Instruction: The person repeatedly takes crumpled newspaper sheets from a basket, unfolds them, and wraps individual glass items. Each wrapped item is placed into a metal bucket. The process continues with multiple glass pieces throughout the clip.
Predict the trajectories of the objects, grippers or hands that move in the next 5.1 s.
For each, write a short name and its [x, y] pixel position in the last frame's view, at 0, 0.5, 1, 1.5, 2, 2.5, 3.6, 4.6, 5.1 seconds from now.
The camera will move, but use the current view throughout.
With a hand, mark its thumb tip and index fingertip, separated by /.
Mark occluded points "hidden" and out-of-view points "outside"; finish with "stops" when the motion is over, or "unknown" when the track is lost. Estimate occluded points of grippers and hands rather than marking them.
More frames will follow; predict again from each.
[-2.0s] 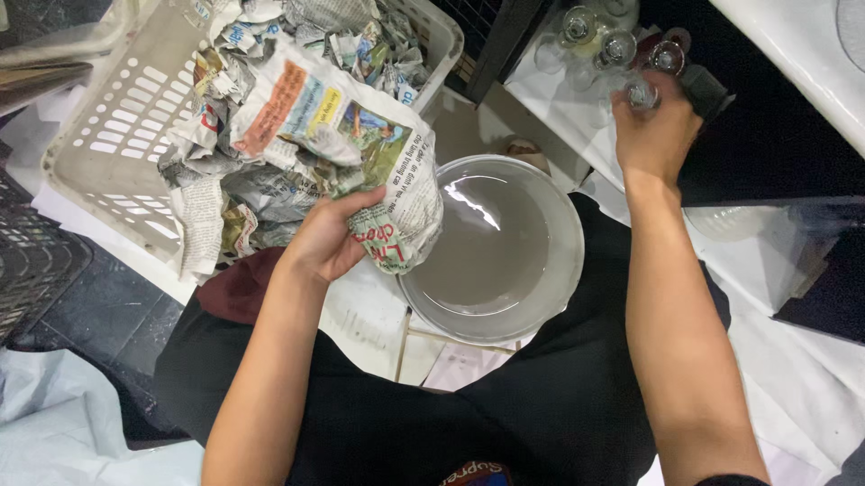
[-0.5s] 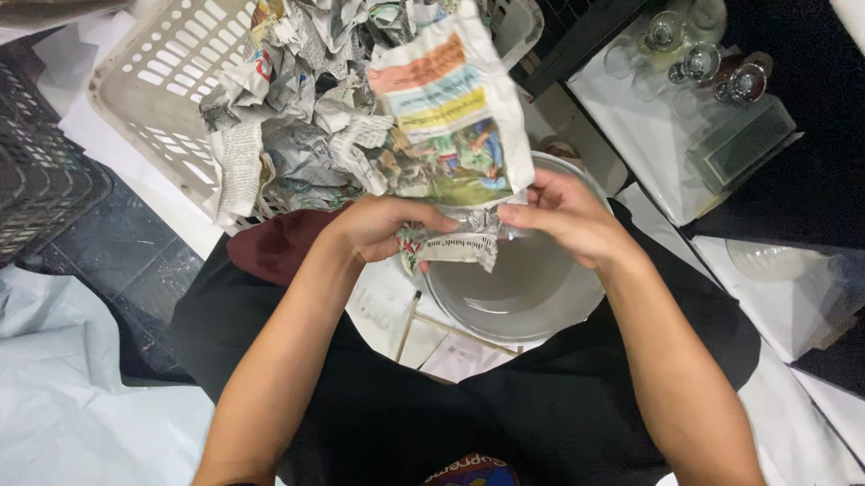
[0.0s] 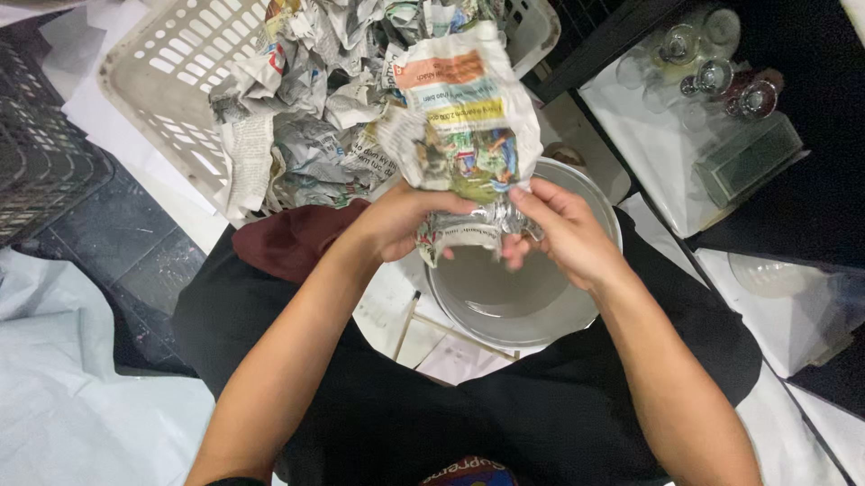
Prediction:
newspaper piece with colored stripes: [462, 142] [480, 166] [487, 160] [505, 148] [483, 161] [509, 174] [500, 204] [503, 215] [510, 214]
small clear glass bottle: [487, 220] [489, 241] [482, 231] hidden hidden hidden hidden hidden hidden
left hand: [466, 204]/[477, 186] [470, 216]/[490, 224] [479, 207]/[495, 201] [496, 223]/[503, 192] [470, 195]/[485, 187] [486, 202]/[499, 204] [486, 201]/[501, 194] [491, 200]/[508, 204] [508, 218]/[513, 201]
right hand: [517, 194]/[496, 194] [515, 270]/[510, 209] [496, 226]/[496, 201] [525, 201]/[516, 191] [476, 265]/[512, 175] [505, 208]/[504, 198] [502, 208]/[516, 208] [507, 197]/[517, 199] [525, 184]/[520, 172]

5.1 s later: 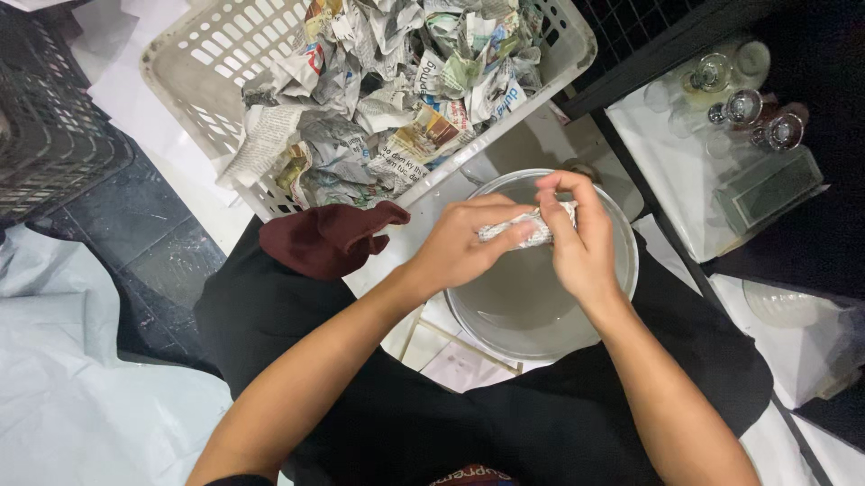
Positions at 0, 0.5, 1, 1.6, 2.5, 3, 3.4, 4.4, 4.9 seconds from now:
newspaper piece with colored stripes: [530, 227] [529, 246] [506, 255] [367, 154] hidden hidden hidden hidden hidden
large Saigon newspaper sheet: [422, 140] [422, 140] [422, 140] [422, 140] [422, 140] [458, 115] [433, 129] [516, 140] [563, 146]
left hand: [529, 230]/[534, 214] [534, 256]/[541, 236] [536, 307]/[511, 215] [384, 175]/[356, 156] [357, 171]/[356, 174] [408, 102]/[402, 99] [389, 133]/[388, 128] [502, 261]/[505, 155] [495, 193]/[500, 145]
right hand: [546, 198]/[542, 186] [548, 211]/[546, 210] [503, 228]/[513, 204] [520, 223]/[518, 179] [507, 254]/[514, 207] [506, 254]/[513, 207] [508, 251]/[514, 206] [554, 206]/[547, 179] [642, 155]/[602, 144]

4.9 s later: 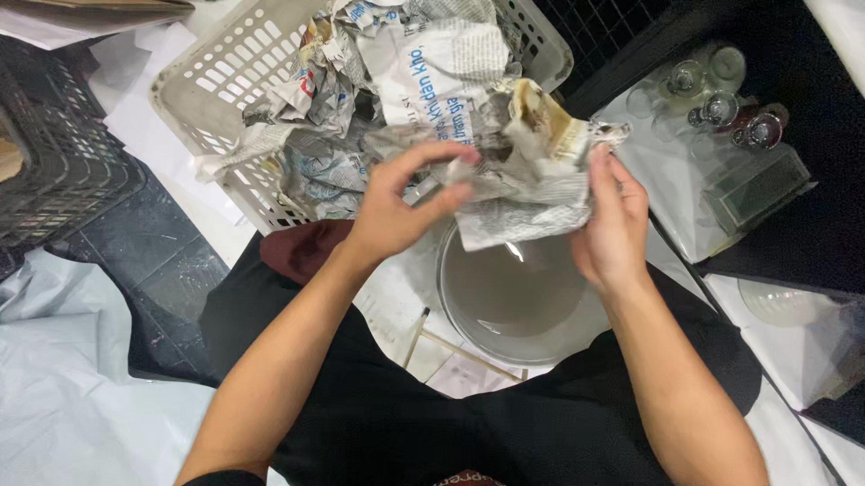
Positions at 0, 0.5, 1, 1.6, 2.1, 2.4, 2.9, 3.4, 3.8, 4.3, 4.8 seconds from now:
large Saigon newspaper sheet: [493, 142] [499, 148] [451, 204] [430, 129] [424, 135] [494, 94] [487, 104] [454, 110] [454, 118] [408, 114] [413, 124]
left hand: [468, 196]/[469, 151] [486, 224]/[486, 224] [375, 100]/[381, 95] [278, 74]/[284, 2] [325, 65]/[329, 57] [355, 139]/[339, 65] [312, 74]/[300, 58] [427, 184]/[475, 135] [430, 223]/[440, 208] [462, 241]/[499, 216] [475, 254]/[507, 212]
right hand: [603, 153]/[567, 147] [596, 153]/[562, 157] [521, 277]/[519, 245] [558, 197]/[549, 179] [568, 175]/[586, 132] [619, 144]/[676, 107] [650, 167]/[733, 154] [572, 180]/[628, 147] [576, 160]/[584, 143] [649, 279]/[741, 210] [702, 282]/[770, 194]

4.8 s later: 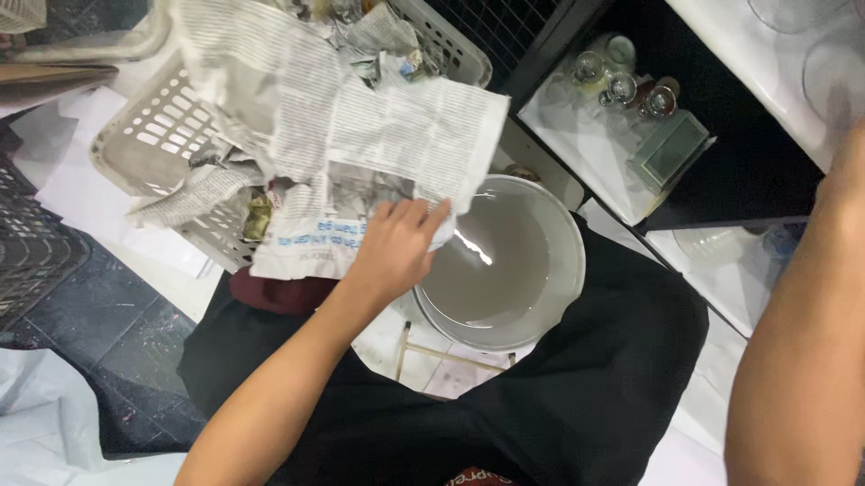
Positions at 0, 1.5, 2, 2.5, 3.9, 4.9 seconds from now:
large Saigon newspaper sheet: [351, 142] [368, 146] [373, 136] [406, 135] [447, 130] [427, 153]
tall clear drinking glass: hidden [499, 165] [472, 182] [464, 216] [477, 208] [456, 207]
left hand: [429, 247]/[448, 202] [490, 340]/[488, 310] [473, 244]/[460, 208] [409, 248]/[424, 243] [419, 273]/[426, 221] [403, 219]/[396, 200]
right hand: [605, 216]/[634, 133] [519, 151]/[483, 162] [464, 202]/[470, 176] [593, 157]/[545, 152] [520, 174]/[503, 182] [481, 260]/[486, 143]

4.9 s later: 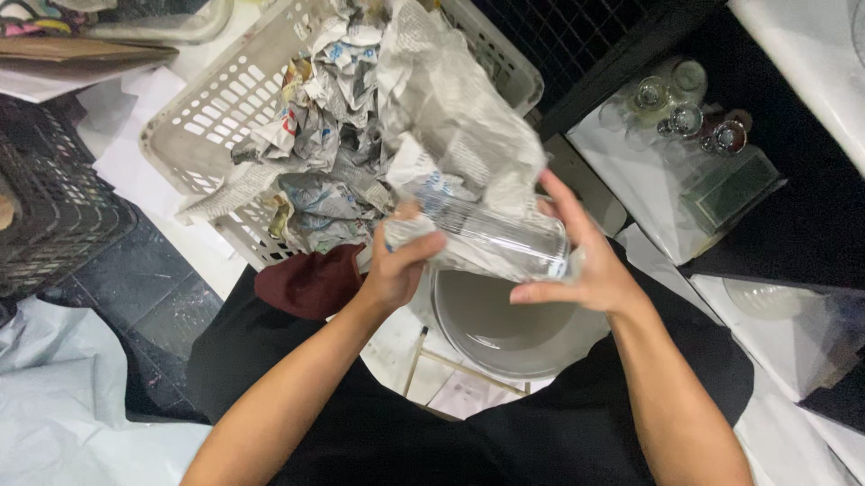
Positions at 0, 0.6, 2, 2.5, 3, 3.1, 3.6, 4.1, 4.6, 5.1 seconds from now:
large Saigon newspaper sheet: [466, 169] [466, 206] [468, 212] [481, 212] [483, 213] [473, 220] [475, 225] [489, 238] [476, 240] [500, 254]
left hand: [435, 239]/[430, 217] [434, 229]/[395, 176] [440, 229]/[428, 179] [444, 229]/[429, 184] [439, 221]/[408, 148] [444, 224]/[434, 173] [457, 283]/[457, 226] [449, 236]/[455, 202] [462, 289]/[463, 236] [456, 303]/[464, 243]
right hand: [515, 298]/[535, 172] [509, 269]/[521, 212] [520, 250]/[519, 195] [512, 231]/[495, 239] [511, 230]/[492, 240] [511, 231]/[496, 238] [532, 228]/[504, 231] [527, 267]/[529, 198] [532, 232]/[523, 206] [526, 235]/[513, 201]

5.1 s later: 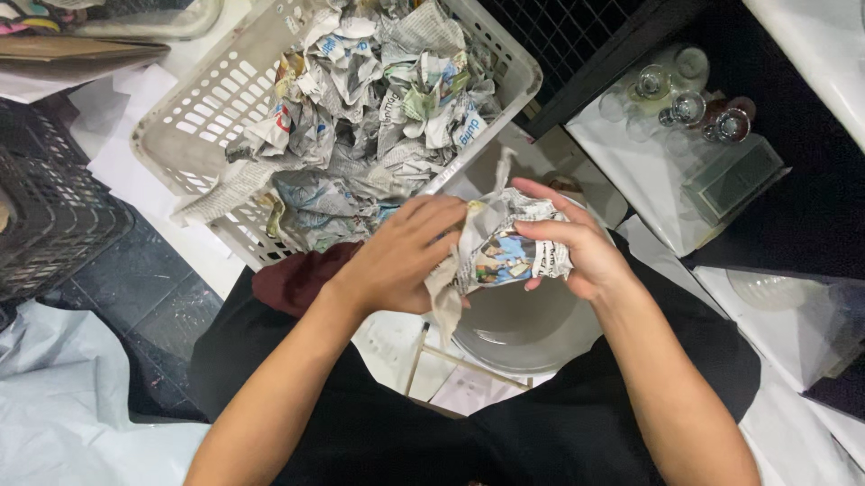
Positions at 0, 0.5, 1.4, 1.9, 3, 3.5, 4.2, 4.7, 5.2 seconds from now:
large Saigon newspaper sheet: [500, 246] [496, 231] [529, 235] [530, 235] [359, 172] [358, 196] [365, 216] [334, 228] [334, 228]
crumpled grey newspaper bundle with loose flap: [291, 192] [291, 192] [291, 192] [291, 192] [291, 192] [291, 192] [291, 192] [277, 163] [290, 168]
left hand: [456, 296]/[463, 234] [464, 294]/[476, 212] [474, 222]/[501, 222] [521, 291]/[500, 229] [374, 221]/[341, 143] [354, 251]/[341, 192] [370, 251]/[352, 235] [298, 195]/[284, 188] [289, 158]/[260, 142]
right hand: [526, 226]/[512, 191] [560, 221]/[536, 196] [574, 184]/[589, 172] [574, 191]/[564, 186] [375, 130]/[388, 133] [370, 201]/[367, 177] [391, 208]/[362, 194] [321, 210]/[346, 160] [360, 169]/[366, 161]

